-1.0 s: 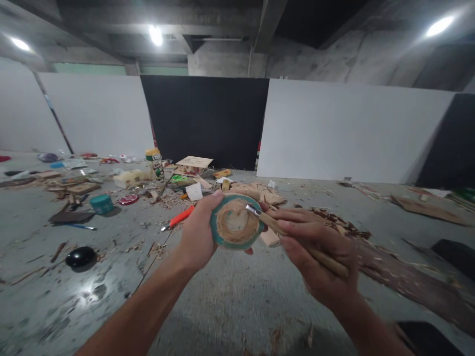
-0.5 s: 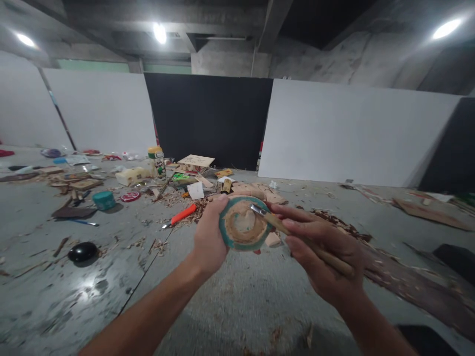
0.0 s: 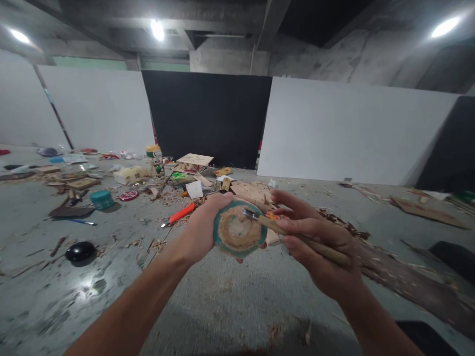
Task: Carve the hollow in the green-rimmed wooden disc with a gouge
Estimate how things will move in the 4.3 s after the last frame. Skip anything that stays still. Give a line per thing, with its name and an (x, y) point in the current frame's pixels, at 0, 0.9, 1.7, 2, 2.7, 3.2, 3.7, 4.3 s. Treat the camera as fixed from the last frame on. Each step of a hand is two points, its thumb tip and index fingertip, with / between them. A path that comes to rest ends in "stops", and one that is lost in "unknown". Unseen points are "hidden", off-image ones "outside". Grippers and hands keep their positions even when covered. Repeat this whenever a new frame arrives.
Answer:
green-rimmed wooden disc: (240, 228) (231, 241) (240, 196) (239, 206) (248, 222) (235, 211) (236, 208) (237, 216)
left hand: (237, 196)/(265, 204) (240, 203)/(266, 228) (225, 174)/(251, 177) (225, 187)/(246, 182) (236, 197)/(268, 202) (221, 189)/(248, 176) (226, 184)/(254, 180) (230, 187)/(264, 189)
right hand: (281, 238)/(281, 228) (280, 243)/(271, 234) (278, 231)/(272, 224) (280, 232)/(273, 221) (279, 241)/(272, 225) (279, 234)/(272, 221) (279, 234)/(271, 220) (281, 238)/(274, 226)

